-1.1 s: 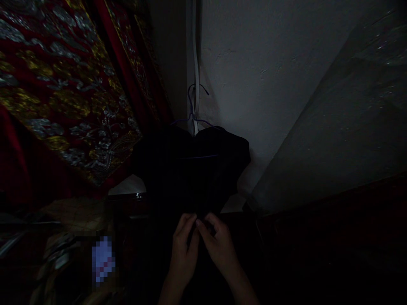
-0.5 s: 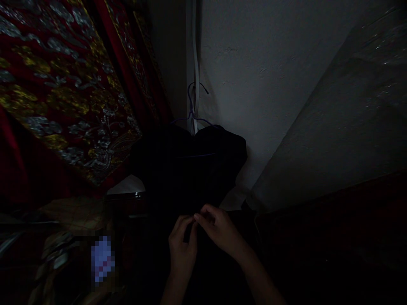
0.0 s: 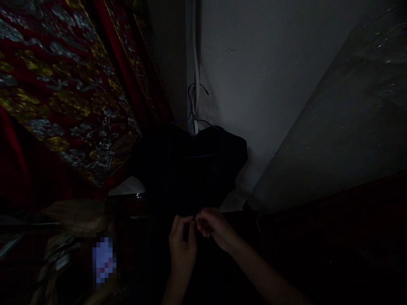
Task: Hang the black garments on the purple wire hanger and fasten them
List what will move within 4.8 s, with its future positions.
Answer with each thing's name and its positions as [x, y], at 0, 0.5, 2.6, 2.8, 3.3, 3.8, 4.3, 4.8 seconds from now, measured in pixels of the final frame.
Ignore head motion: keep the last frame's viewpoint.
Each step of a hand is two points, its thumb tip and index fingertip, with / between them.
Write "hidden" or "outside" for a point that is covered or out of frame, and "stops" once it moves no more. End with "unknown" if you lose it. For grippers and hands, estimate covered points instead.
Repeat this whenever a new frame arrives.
black short-sleeved garment: [189, 203] [187, 204] [191, 215] [198, 224] [204, 228] [211, 249] [208, 240] [189, 231]
left hand: [192, 221]/[196, 223] [192, 219]/[195, 222] [157, 185]/[161, 188] [187, 184]/[189, 187] [208, 194]/[207, 200] [214, 195]/[215, 197] [197, 211]/[193, 216] [148, 194]/[150, 197]
right hand: [198, 214]/[196, 221] [200, 201]/[201, 206] [211, 202]/[210, 213] [211, 201]/[214, 188] [217, 182]/[223, 176] unknown

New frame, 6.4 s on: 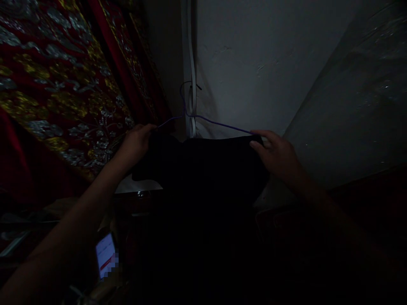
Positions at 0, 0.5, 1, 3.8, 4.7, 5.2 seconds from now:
black short-sleeved garment: [200, 212] [196, 216] [202, 200] [190, 205] [193, 204] [188, 205]
purple wire hanger: [189, 122] [188, 124] [185, 115] [200, 126] stops
left hand: [150, 134]/[159, 129] [161, 129]/[165, 127] [156, 131]/[159, 130] [169, 217]/[168, 217] [203, 225]/[200, 224] [199, 226]/[202, 228]
right hand: [249, 143]/[252, 136] [219, 135]/[219, 145] [274, 116]/[245, 121] [201, 185]/[195, 187] [211, 224]/[208, 215] [201, 218]/[204, 227]

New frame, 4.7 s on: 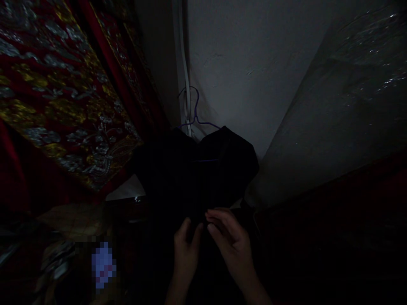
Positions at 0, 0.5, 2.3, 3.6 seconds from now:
black short-sleeved garment: [191, 205] [186, 206] [181, 217] [189, 228]
right hand: [209, 223]/[206, 214] [199, 218]/[203, 227] [203, 207]/[203, 222] [201, 148]/[203, 160]

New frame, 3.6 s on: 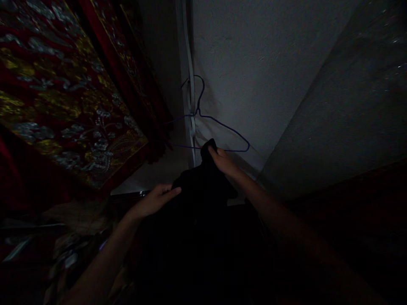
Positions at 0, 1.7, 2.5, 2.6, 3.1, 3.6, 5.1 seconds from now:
black short-sleeved garment: [194, 229] [209, 207] [193, 250] [196, 243] [195, 202] [198, 202] [190, 204]
purple wire hanger: [197, 124] [199, 119] [173, 157] [168, 194] [181, 108] hidden [191, 121]
left hand: [181, 190]/[178, 201] [161, 139]/[163, 133] [187, 165]/[200, 173] [180, 206]/[184, 216] [148, 138]/[145, 124] [199, 201]/[197, 197] [198, 217]/[199, 217]
right hand: [206, 145]/[208, 157] [271, 127]/[251, 136] [228, 278]/[204, 240] [226, 190]/[217, 174] [247, 113]/[240, 116] unknown

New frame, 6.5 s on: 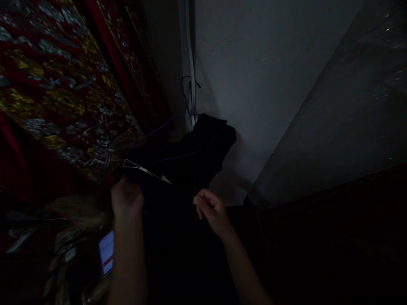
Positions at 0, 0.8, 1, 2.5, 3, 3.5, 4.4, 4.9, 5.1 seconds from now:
black short-sleeved garment: [179, 213] [203, 240] [207, 239] [195, 207] [203, 206] [199, 203] [185, 223] [194, 193] [197, 199]
purple wire hanger: [188, 120] [188, 120] [188, 120] [190, 119] [191, 118] [187, 114] [174, 165] [216, 106] [197, 109]
left hand: [129, 170]/[132, 171] [204, 178]/[210, 175] [204, 198]/[209, 203] [150, 137]/[155, 134] [154, 129]/[155, 128] [153, 131]/[159, 128] [205, 149]/[208, 156] unknown
right hand: [195, 195]/[197, 205] [201, 195]/[200, 196] [218, 185]/[219, 185] [238, 141]/[233, 139] unknown

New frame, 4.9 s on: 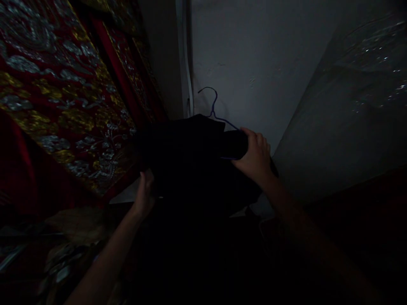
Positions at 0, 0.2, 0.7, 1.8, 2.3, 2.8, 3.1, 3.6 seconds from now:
black short-sleeved garment: [194, 203] [196, 209] [190, 212] [202, 211] [202, 216] [185, 230] [200, 258] [214, 248]
purple wire hanger: [213, 120] [195, 123] [199, 133] stops
right hand: [230, 156]/[239, 129] [223, 159]/[225, 126] [200, 199]/[200, 215] [201, 146]/[201, 158] [204, 166]/[205, 176] [202, 208]/[203, 222] [199, 213]/[200, 197] [234, 167]/[224, 164]

